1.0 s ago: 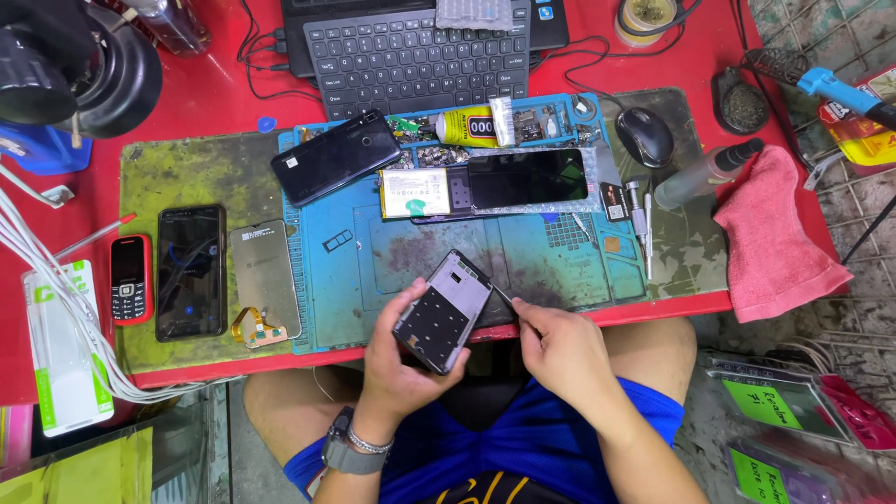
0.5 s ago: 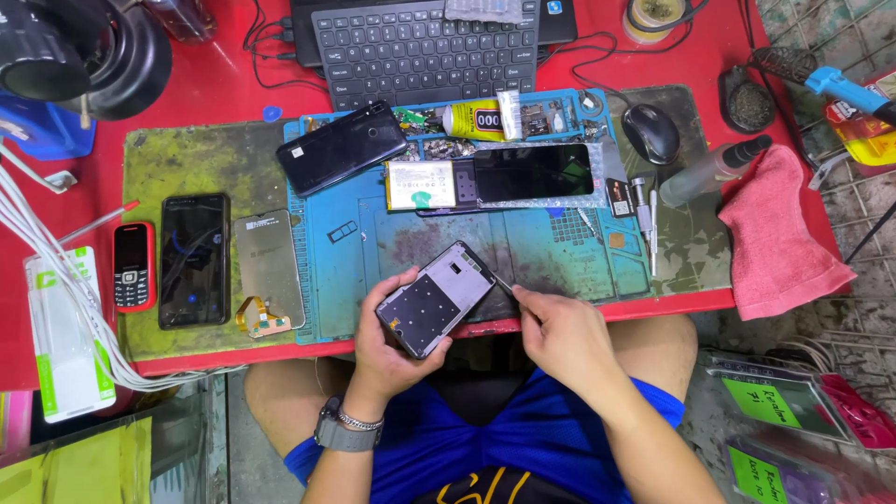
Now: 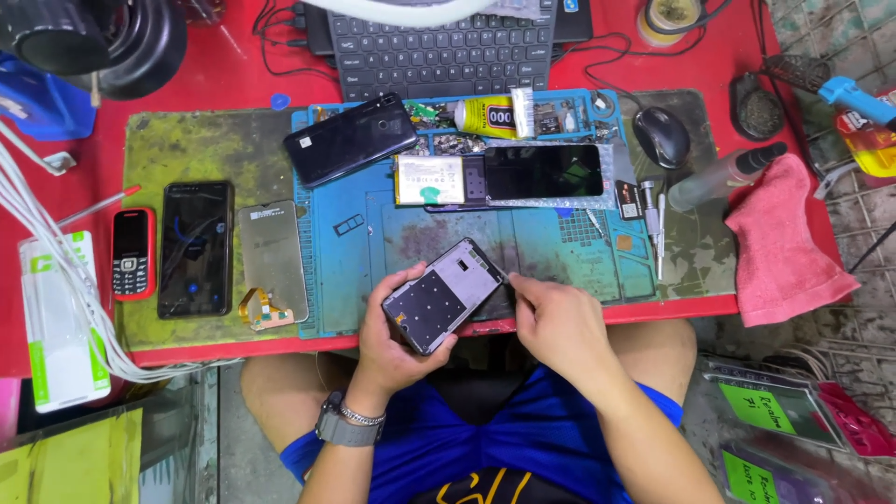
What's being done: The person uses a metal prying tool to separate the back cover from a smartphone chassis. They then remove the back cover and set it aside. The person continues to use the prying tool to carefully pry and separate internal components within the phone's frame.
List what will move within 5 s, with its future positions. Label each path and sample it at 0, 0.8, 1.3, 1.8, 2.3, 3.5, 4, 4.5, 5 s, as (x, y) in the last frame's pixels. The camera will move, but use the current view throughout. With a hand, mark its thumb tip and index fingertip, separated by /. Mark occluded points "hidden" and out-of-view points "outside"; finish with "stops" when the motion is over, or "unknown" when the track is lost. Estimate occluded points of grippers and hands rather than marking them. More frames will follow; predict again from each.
smartphone chassis frame: (442, 295) (437, 294) (428, 291) (456, 314) (457, 315) (456, 313) (485, 322) stops
thin metal prying tool: (510, 280) (496, 272) (485, 261) (515, 287) (524, 287) (540, 277) (538, 288) stops
left hand: (456, 336)/(403, 273) (456, 337)/(402, 272) (429, 329)/(377, 268) (440, 363)/(411, 295) (432, 365)/(414, 296) (432, 363)/(414, 296) (477, 367)/(440, 309) (488, 369)/(443, 313) (491, 372)/(444, 312)
right hand: (525, 299)/(507, 285) (528, 289)/(512, 277) (512, 278)/(499, 266) (537, 309)/(524, 296) (550, 305)/(534, 296) (569, 297)/(551, 287) (558, 318)/(547, 285) stops

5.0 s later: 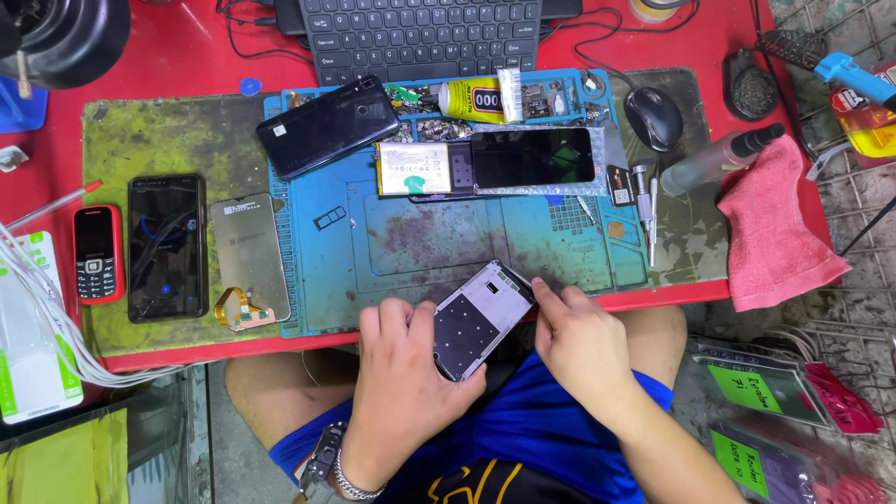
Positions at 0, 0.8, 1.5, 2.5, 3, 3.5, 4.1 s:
smartphone chassis frame: (479, 319) (446, 304) (442, 303) (433, 304) (426, 303) (417, 304) (422, 276)
thin metal prying tool: (526, 283) (526, 264) (506, 263) (445, 273) (488, 242) (534, 233) (534, 233)
left hand: (481, 368)/(431, 308) (415, 353)/(402, 286) (410, 352)/(402, 286) (410, 353)/(400, 282) (403, 358)/(376, 257) (455, 336)/(418, 236) (408, 323)/(367, 252)
right hand: (547, 315)/(538, 278) (551, 276)/(532, 271) (541, 270)/(517, 269) (478, 283)/(447, 277) (505, 254)/(499, 246) (632, 232)/(642, 215) (528, 212)/(531, 191)

